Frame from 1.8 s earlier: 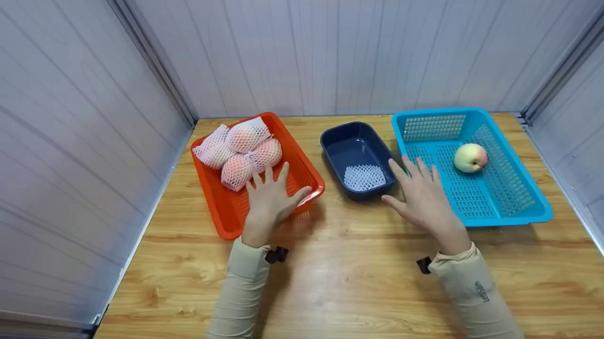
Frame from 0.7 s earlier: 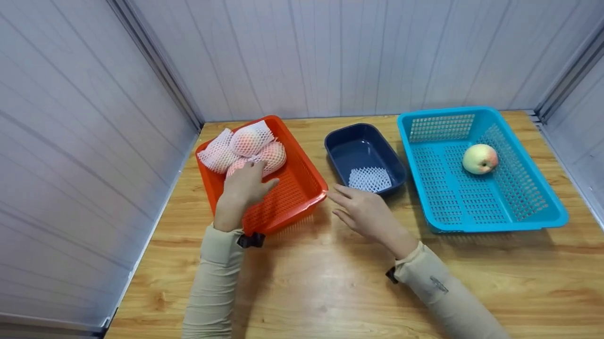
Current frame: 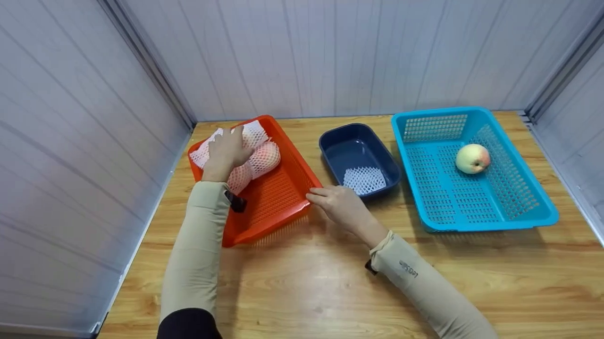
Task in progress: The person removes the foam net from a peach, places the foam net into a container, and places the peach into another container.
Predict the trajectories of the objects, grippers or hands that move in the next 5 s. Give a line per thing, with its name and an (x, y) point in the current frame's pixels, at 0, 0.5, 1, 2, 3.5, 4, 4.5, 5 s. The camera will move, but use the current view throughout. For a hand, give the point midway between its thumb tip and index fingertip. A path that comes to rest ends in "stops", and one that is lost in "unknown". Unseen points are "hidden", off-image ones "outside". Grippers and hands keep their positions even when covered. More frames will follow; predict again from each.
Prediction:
pink-orange peach: (246, 139) (248, 138) (248, 138) (247, 132) (306, 147) (347, 197) (358, 216) (361, 222)
white foam net: (252, 135) (253, 134) (253, 135) (254, 129) (315, 146) (356, 196) (366, 216) (367, 222)
left hand: (246, 137) (248, 133) (245, 137) (245, 133) (305, 146) (346, 197) (358, 218) (359, 225)
right hand: (308, 197) (307, 199) (307, 199) (306, 199) (358, 224) (387, 231) (398, 241) (399, 247)

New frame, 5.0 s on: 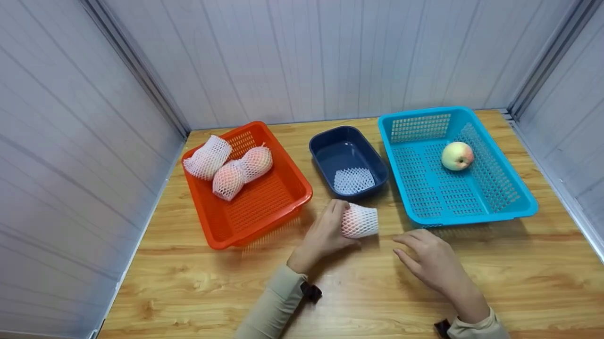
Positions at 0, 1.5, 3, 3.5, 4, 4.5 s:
left hand: (351, 225) (346, 215) (339, 219) (356, 216) (359, 224) (346, 225)
right hand: (391, 244) (391, 247) (392, 248) (390, 245) (387, 237) (383, 233)

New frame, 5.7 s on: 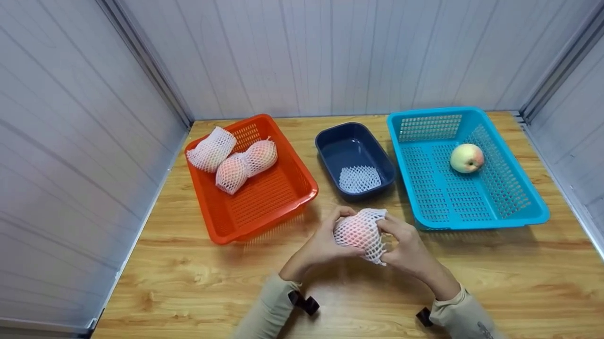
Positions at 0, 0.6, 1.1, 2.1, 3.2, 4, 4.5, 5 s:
pink-orange peach: (356, 233) (359, 233) (364, 233) (397, 233) (425, 226) (429, 224) (432, 215) (432, 213)
white foam net: (361, 234) (363, 235) (364, 234) (366, 234) (368, 224) (379, 180) (374, 164) (368, 162)
left hand: (357, 230) (339, 220) (341, 221) (340, 224) (340, 218) (352, 190) (352, 175) (355, 168)
right hand: (369, 237) (371, 237) (377, 237) (401, 236) (429, 229) (432, 228) (433, 219) (435, 217)

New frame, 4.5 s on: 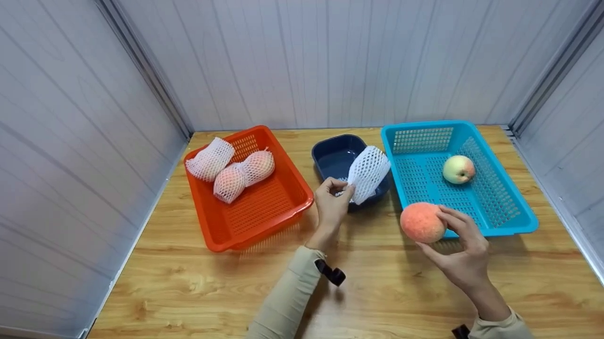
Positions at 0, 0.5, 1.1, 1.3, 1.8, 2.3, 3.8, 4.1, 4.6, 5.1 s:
pink-orange peach: (423, 222) (423, 220) (431, 222) (432, 222) (435, 220) (444, 211) (412, 145) (405, 149) stops
white foam net: (368, 173) (362, 172) (362, 183) (358, 183) stops
left hand: (347, 184) (350, 178) (349, 189) (352, 193) (356, 201) (353, 198) (357, 212) (358, 211) (376, 209) (409, 224)
right hand: (424, 226) (426, 224) (432, 225) (434, 225) (438, 224) (448, 214) (406, 143) (401, 145) (397, 148) (397, 149)

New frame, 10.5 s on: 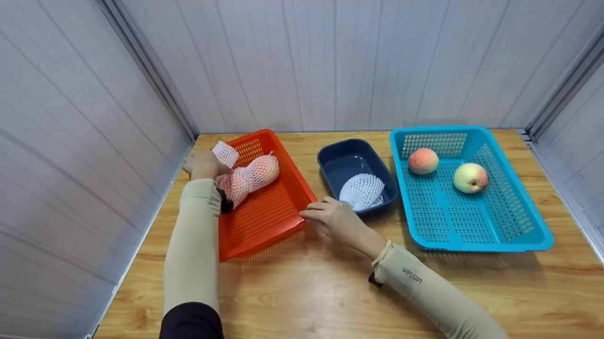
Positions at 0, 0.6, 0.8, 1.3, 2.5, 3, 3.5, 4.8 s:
peach wrapped in white foam net: (219, 159) (221, 159) (221, 159) (223, 159) (232, 146) (240, 144) (247, 147) (334, 200)
left hand: (216, 164) (217, 162) (218, 160) (217, 160) (234, 140) (242, 146) (247, 150) (331, 201)
right hand: (300, 215) (301, 216) (300, 215) (300, 216) (301, 216) (300, 217) (312, 218) (390, 243)

